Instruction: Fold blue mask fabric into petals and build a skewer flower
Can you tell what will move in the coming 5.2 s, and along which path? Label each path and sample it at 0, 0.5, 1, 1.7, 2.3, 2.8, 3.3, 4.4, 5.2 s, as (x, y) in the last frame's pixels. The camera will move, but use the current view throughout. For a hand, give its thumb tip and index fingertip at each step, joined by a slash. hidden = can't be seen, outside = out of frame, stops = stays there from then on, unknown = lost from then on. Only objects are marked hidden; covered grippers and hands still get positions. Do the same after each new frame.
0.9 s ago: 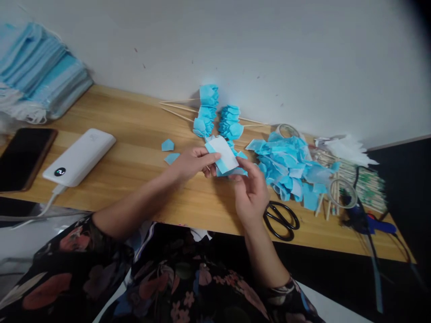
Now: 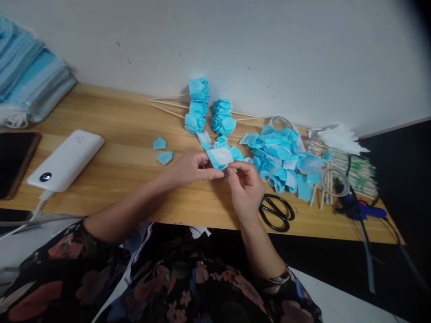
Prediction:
blue and white mask fabric piece: (220, 158) (218, 160) (224, 163) (223, 173) (194, 125) (214, 138) (243, 137) (215, 153) (191, 126)
small pile of blue fabric scraps: (226, 146) (226, 146) (226, 146) (226, 146) (226, 146) (226, 146) (237, 165) (253, 154) hidden
left hand: (223, 175)/(222, 173) (219, 171)/(218, 170) (222, 172)/(213, 172) (221, 179)/(217, 176) (195, 129)/(191, 133) (212, 140)/(210, 142) (243, 141)/(233, 142) (214, 155)/(207, 158) (191, 130)/(186, 134)
right hand: (228, 169)/(227, 168) (223, 172)/(230, 153) (227, 170)/(227, 167) (237, 162)/(232, 163) (302, 162)/(300, 149) (301, 170)/(305, 148) (229, 181)/(220, 169) (262, 152)/(252, 140) (223, 116)/(214, 109)

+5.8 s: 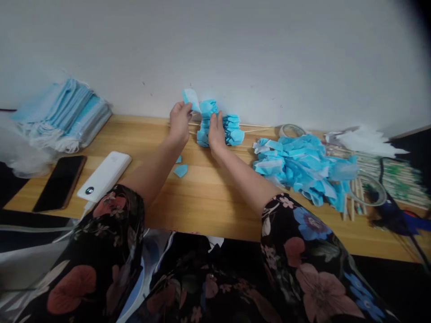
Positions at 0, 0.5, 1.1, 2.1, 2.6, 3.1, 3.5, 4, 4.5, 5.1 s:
blue and white mask fabric piece: (191, 100) (193, 98) (184, 97) (228, 160) (242, 163) (242, 165) (242, 168) (243, 168) (241, 164) (175, 128)
large bunch of blue skewer flowers: (207, 123) (197, 124) (190, 123) stops
left hand: (192, 100)/(187, 108) (191, 101)/(188, 107) (185, 98)/(180, 107) (229, 162)/(223, 165) (242, 163)/(234, 165) (243, 169)/(234, 170) (241, 171)/(233, 172) (243, 172)/(234, 173) (241, 165)/(233, 166) (177, 129)/(175, 133)
right hand: (213, 113)/(217, 110) (201, 112)/(205, 109) (191, 112)/(199, 109) (307, 123)/(279, 115) unknown

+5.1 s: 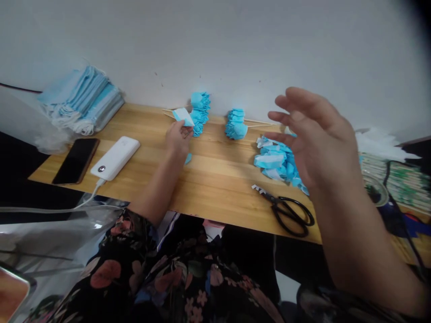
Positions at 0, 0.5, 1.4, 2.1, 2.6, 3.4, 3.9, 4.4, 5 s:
blue and white mask fabric piece: (183, 118) (191, 117) (233, 142) (237, 158) (233, 160) (228, 151) (229, 142) (231, 139) (233, 141)
black scissors: (284, 209) (283, 209) (282, 193) stops
left hand: (184, 118)/(183, 123) (190, 120)/(191, 125) (234, 145)/(227, 147) (237, 163)/(236, 155) (236, 152)/(234, 157) (229, 142)/(226, 147) (226, 138)/(224, 142) (231, 142)/(225, 144) (233, 145)/(228, 148)
right hand: (286, 114)/(286, 93) (295, 218)/(285, 204) (240, 151)/(241, 136) (238, 145)/(237, 150) (237, 148)/(236, 149) (241, 153)/(231, 143) (226, 154)/(223, 152) (238, 146)/(236, 148) (239, 146)/(240, 143)

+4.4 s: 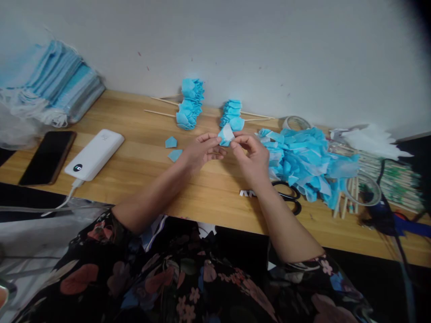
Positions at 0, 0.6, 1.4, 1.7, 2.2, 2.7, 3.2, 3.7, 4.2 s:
left hand: (226, 138)/(219, 141) (228, 141)/(222, 144) (231, 149)/(225, 150) (230, 149)/(224, 151) (231, 148)/(224, 151) (224, 142)/(222, 149) (226, 148)/(222, 147) (225, 143)/(221, 149) (227, 139)/(219, 149)
right hand: (233, 143)/(231, 145) (234, 142)/(235, 140) (230, 143)/(232, 149) (232, 140)/(234, 148) (233, 140)/(236, 147) (231, 143)/(234, 149) (232, 142)/(234, 147) (228, 145)/(233, 129) (228, 144)/(230, 138)

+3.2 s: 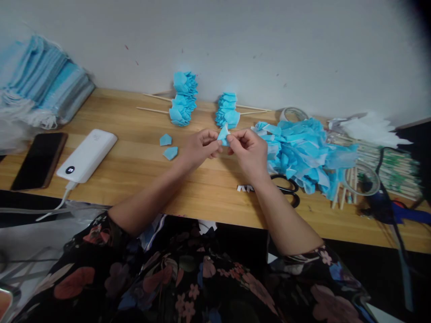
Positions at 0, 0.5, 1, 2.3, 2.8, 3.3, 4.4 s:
left hand: (221, 143)/(217, 142) (220, 138)/(217, 144) (222, 134)/(214, 144) (217, 136)/(217, 134) (216, 140)/(222, 129) (221, 139)/(221, 135) (222, 150)/(228, 135)
right hand: (228, 136)/(230, 142) (223, 139)/(228, 123) (224, 139)/(225, 132) (225, 139)/(229, 139) (224, 141)/(225, 139) (224, 137)/(231, 120) (220, 141)/(225, 141)

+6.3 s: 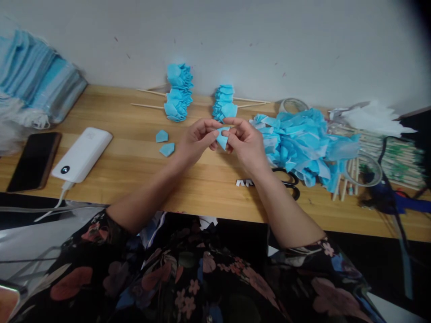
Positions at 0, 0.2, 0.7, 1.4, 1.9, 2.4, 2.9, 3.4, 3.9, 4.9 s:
blue and white mask fabric piece: (222, 137) (221, 136) (217, 129) (224, 131) (222, 131) (222, 134) (222, 135) (222, 139) stops
left hand: (223, 131)/(218, 130) (221, 132)/(216, 129) (217, 126)/(213, 119) (220, 127)/(217, 120) (220, 132)/(213, 139) (223, 127)/(213, 139) (223, 127)/(214, 139) (224, 135)/(216, 142) (225, 132)/(215, 139) (223, 129)/(218, 138)
right hand: (218, 128)/(222, 123) (224, 123)/(223, 122) (214, 136)/(221, 113) (220, 129)/(227, 139) (221, 127)/(227, 141) (222, 127)/(226, 144) (216, 132)/(226, 141) (220, 129)/(226, 133) (222, 129)/(227, 130) (227, 133)/(220, 133)

